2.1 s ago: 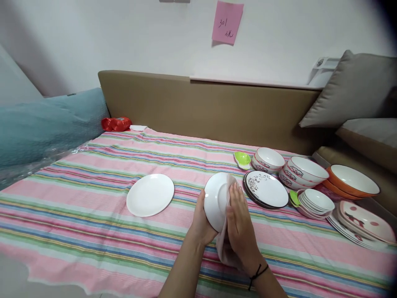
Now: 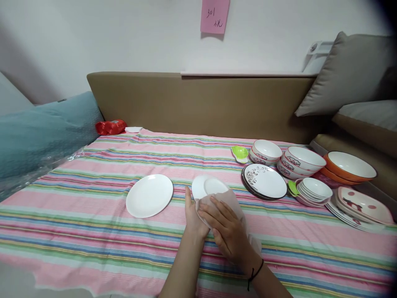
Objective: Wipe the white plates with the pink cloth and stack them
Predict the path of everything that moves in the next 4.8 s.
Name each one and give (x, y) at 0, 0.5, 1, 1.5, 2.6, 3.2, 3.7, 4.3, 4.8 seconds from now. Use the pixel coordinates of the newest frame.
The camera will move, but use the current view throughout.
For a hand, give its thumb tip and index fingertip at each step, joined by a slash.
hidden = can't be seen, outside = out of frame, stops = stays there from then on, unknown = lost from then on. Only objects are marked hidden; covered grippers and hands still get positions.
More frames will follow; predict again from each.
white floral plate with dark rim: (213, 197) (214, 194) (226, 215) (234, 215) (231, 225) (239, 208) (229, 197) (230, 212) (217, 202)
pink cloth: (232, 214) (232, 218) (246, 217) (249, 234) (243, 238) (248, 236) (236, 236) (247, 240) (237, 235)
left hand: (190, 186)/(213, 187) (192, 187)/(208, 180) (213, 189)/(233, 193) (216, 191)/(238, 199) (229, 197)/(239, 211) (224, 194)/(217, 213) (208, 188)/(213, 201) (210, 185)/(210, 207) (196, 187)/(202, 188)
right hand: (213, 228)/(197, 212) (237, 204)/(241, 183) (225, 201)/(220, 181) (239, 188)/(234, 178) (232, 192)/(233, 203) (262, 186)/(255, 195) (257, 198)/(244, 203) (252, 197)/(249, 213) (251, 206)/(243, 211)

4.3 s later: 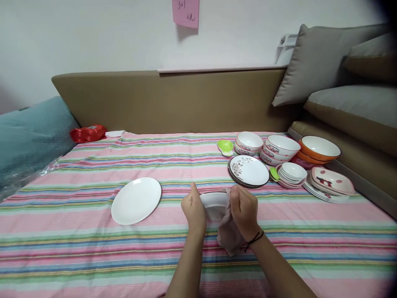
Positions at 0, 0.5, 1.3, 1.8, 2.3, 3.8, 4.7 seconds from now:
white floral plate with dark rim: (215, 207) (203, 199) (221, 191) (214, 192) (203, 181) (228, 177) (210, 180)
pink cloth: (230, 231) (220, 229) (234, 226) (230, 225) hidden (234, 226) (234, 226)
left hand: (195, 183)/(196, 204) (182, 187)/(188, 187) (193, 180)/(203, 179) (196, 179)/(201, 179) (183, 179)/(187, 174) (217, 181)/(214, 174) (182, 175)/(198, 169)
right hand: (233, 189)/(233, 205) (233, 198)/(226, 204) (252, 172)/(249, 188) (242, 178)/(233, 176) unknown

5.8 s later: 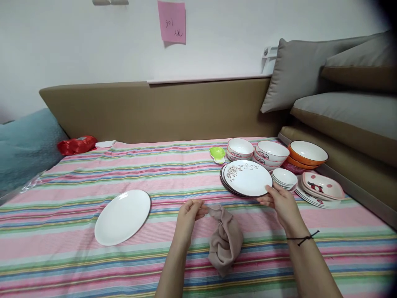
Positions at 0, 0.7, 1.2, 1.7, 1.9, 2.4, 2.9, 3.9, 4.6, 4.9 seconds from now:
white floral plate with dark rim: (247, 178) (214, 188) (215, 188) (217, 188) (220, 189) (248, 177) (248, 178) (243, 178) stops
left hand: (204, 198)/(204, 203) (205, 201)/(202, 192) (206, 202)/(204, 192) (207, 201)/(206, 193) (209, 200)/(208, 193) (202, 198)/(203, 196) (207, 202)/(206, 205) (209, 206)/(203, 209) (203, 207)/(197, 211) (190, 213)/(191, 217)
right hand: (262, 187)/(262, 181) (229, 194)/(233, 179) (231, 196)/(237, 179) (235, 194)/(235, 195) (238, 195)/(239, 194) (262, 186)/(265, 187) (261, 186)/(266, 188) (258, 184)/(255, 187) unknown

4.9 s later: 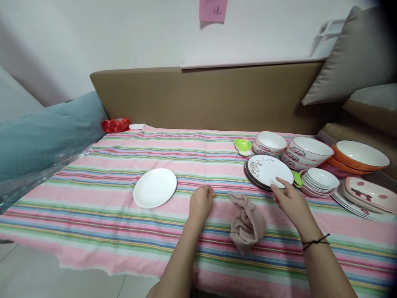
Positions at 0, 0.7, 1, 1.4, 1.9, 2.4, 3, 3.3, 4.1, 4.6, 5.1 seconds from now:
pink cloth: (247, 223) (246, 225) (247, 225) (251, 217) (253, 210) (246, 210) (277, 222) (272, 244) (273, 242) (278, 233) (252, 220)
plain white plate: (155, 188) (154, 189) (175, 190) (212, 198) (218, 204) (218, 204) (218, 204) (218, 204) (218, 204) (219, 201) (220, 200)
left hand: (213, 193)/(214, 197) (172, 192)/(175, 188) (190, 197)/(193, 190) (230, 214)/(234, 204) (244, 188)/(250, 198) (237, 184)/(233, 191) (236, 169)/(228, 172) (249, 183)/(244, 187) (242, 187)/(244, 188) (203, 193)/(200, 193) (204, 190)/(204, 188)
right hand: (271, 185)/(273, 178) (246, 196)/(244, 193) (245, 198)/(246, 200) (256, 198)/(259, 199) (260, 190)/(254, 186) (260, 188)/(254, 184) (278, 202)/(266, 199) (261, 205)/(257, 194) (256, 192)/(259, 192) (242, 198)/(236, 196) (213, 215)/(209, 195)

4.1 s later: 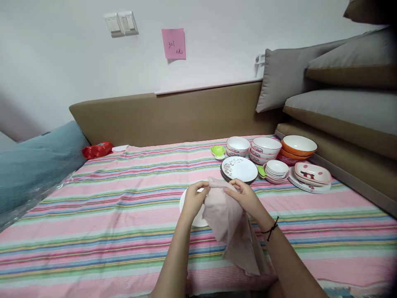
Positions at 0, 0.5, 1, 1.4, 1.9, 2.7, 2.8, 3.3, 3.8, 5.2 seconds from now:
pink cloth: (232, 223) (238, 216) (229, 214) (236, 220) (219, 218) (218, 223) (220, 224) (213, 219) (212, 216) (217, 216)
plain white plate: (198, 207) (201, 205) (201, 204) (199, 205) (199, 199) (200, 199) (202, 199) (202, 198) (202, 197) (195, 195)
left hand: (212, 187)/(215, 187) (186, 201)/(184, 202) (186, 197)/(186, 195) (186, 195)/(188, 192) (186, 193)/(188, 191) (187, 192)/(189, 187) (188, 191)/(190, 186) (195, 207)/(190, 188) (195, 205)/(190, 187) (174, 187)/(184, 187)
right hand: (223, 188)/(227, 189) (213, 196)/(210, 196) (197, 219)/(192, 202) (204, 209)/(202, 198) (212, 194)/(210, 194) (210, 203)/(206, 193) (209, 202)/(204, 193) (209, 205)/(208, 206) (210, 196)/(205, 195) (203, 200)/(205, 183)

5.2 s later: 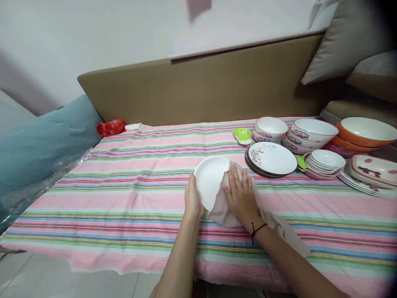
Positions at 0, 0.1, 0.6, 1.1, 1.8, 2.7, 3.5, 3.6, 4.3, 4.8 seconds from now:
pink cloth: (242, 209) (242, 210) (257, 212) (256, 212) (257, 211) (259, 208) (261, 211) (259, 215) (263, 219) (263, 219)
left hand: (193, 173)/(203, 172) (194, 173)/(203, 172) (191, 171)/(202, 168) (190, 173)/(204, 170) (185, 172)/(197, 168) (188, 171)/(199, 167) (199, 172)/(205, 170) (211, 176)/(211, 172) (208, 173)/(215, 175) (208, 173)/(218, 174)
right hand: (225, 188)/(228, 170) (217, 196)/(217, 176) (222, 204)/(206, 189) (220, 203)/(201, 189) (225, 200)/(212, 183) (232, 191)/(220, 174) (227, 196)/(214, 180) (226, 200)/(211, 181) (227, 205)/(209, 185) (226, 204)/(208, 185)

